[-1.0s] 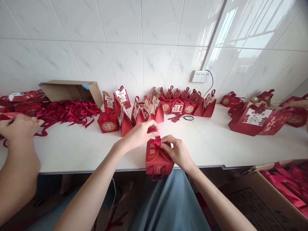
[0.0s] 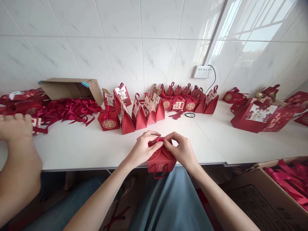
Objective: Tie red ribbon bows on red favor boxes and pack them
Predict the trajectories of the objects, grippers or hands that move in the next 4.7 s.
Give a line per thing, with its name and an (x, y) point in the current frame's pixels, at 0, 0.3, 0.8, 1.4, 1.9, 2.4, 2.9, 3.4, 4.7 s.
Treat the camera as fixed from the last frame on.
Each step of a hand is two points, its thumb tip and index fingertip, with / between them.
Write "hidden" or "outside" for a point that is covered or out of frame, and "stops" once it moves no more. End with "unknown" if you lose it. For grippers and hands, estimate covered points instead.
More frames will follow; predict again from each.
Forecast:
left hand: (162, 143)/(163, 144) (160, 138)/(162, 146) (159, 137)/(161, 144) (151, 142)/(151, 147) (150, 145)/(150, 151) (149, 144)/(149, 151) (147, 145)/(147, 153) (144, 143)/(144, 143) (160, 149)/(166, 146)
right hand: (164, 139)/(164, 142) (163, 138)/(163, 140) (165, 143)/(163, 146) (175, 142)/(171, 146) (176, 140)/(181, 155) (169, 143)/(173, 151) (174, 143)/(177, 151) (181, 139)/(176, 151) (175, 139)/(177, 145)

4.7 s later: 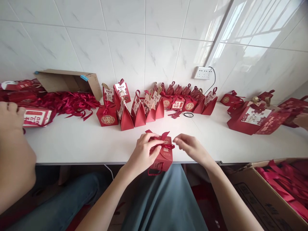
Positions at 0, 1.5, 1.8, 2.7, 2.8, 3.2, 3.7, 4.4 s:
red favor box with ribbon bow: (162, 155) (162, 154) (162, 155) (163, 154) (163, 154) (164, 150) (163, 148) (161, 144)
left hand: (159, 146)/(165, 143) (159, 146)/(164, 142) (159, 146)/(164, 143) (159, 146)/(164, 142) (159, 146)/(163, 142) (159, 146)/(164, 142) (159, 146)/(164, 142) (150, 143)/(146, 132)
right hand: (174, 137)/(175, 143) (169, 146)/(170, 148) (169, 142)/(174, 154) (168, 143)/(180, 156) (168, 143)/(180, 155) (170, 141)/(180, 159) (170, 141)/(172, 151) (178, 146)/(185, 162)

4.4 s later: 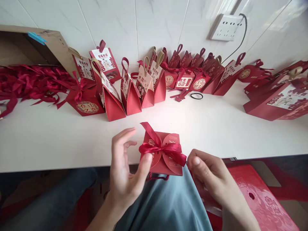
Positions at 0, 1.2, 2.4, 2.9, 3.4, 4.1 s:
red favor box with ribbon bow: (163, 153) (161, 155) (151, 150) (154, 150) (155, 151) (150, 143)
left hand: (145, 151)/(138, 133) (146, 161)/(135, 135) (134, 162)/(124, 182) (128, 143)/(130, 137) (135, 138)/(136, 142) (124, 137)/(123, 152)
right hand: (188, 154)/(196, 172) (192, 146)/(184, 135) (156, 171)/(168, 128) (161, 170)/(171, 129) (160, 171)/(171, 130) (193, 156)/(177, 141)

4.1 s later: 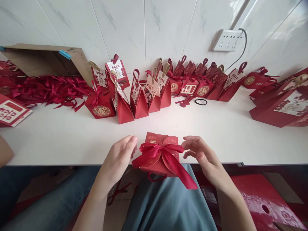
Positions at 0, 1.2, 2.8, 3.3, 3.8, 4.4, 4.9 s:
red favor box with ribbon bow: (161, 154) (161, 154) (161, 154) (161, 154) (161, 155) (167, 159) (169, 159)
pair of red favor pouches with gold loops: (158, 90) (158, 90) (273, 111) (282, 108) (290, 106) stops
left hand: (136, 137)/(133, 150) (128, 114)/(113, 103) unknown
right hand: (198, 155)/(183, 142) (174, 113)/(175, 110) (297, 110)/(287, 114) unknown

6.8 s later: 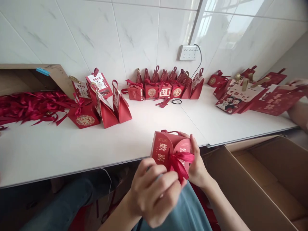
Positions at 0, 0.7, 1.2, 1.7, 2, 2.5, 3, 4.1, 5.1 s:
red favor box with ribbon bow: (171, 154) (207, 158) (290, 173) (307, 171) (242, 163) (224, 166) (215, 162) (245, 160) hidden
left hand: (177, 176)/(178, 185) (181, 144)/(178, 150) (202, 148)/(198, 150) (195, 136)/(187, 126) (196, 137)/(188, 127) (195, 138)/(188, 127) (191, 138)/(187, 127) (194, 142)/(191, 133) (193, 143)/(190, 134)
right hand: (171, 162)/(193, 135) (213, 171)/(265, 145) outside outside (242, 168)/(270, 160) (226, 173)/(246, 166) (219, 173)/(231, 158) (266, 164)/(261, 156) unknown

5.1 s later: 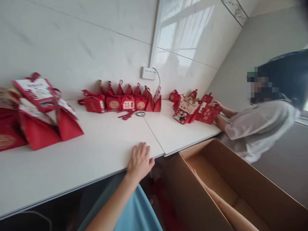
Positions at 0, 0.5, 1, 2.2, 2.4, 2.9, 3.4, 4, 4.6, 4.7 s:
red windowed favor pouch with red loop: (68, 122) (68, 122) (81, 125) (96, 204) (92, 207) (90, 217) (94, 223) (91, 223) (90, 227) (92, 225)
left hand: (151, 156)/(150, 147) (79, 140)/(77, 130) (77, 130)/(77, 125) (69, 169)/(78, 168) (72, 173)/(79, 167) (73, 182)/(86, 174) (75, 185)/(88, 173) (76, 183)/(89, 177) stops

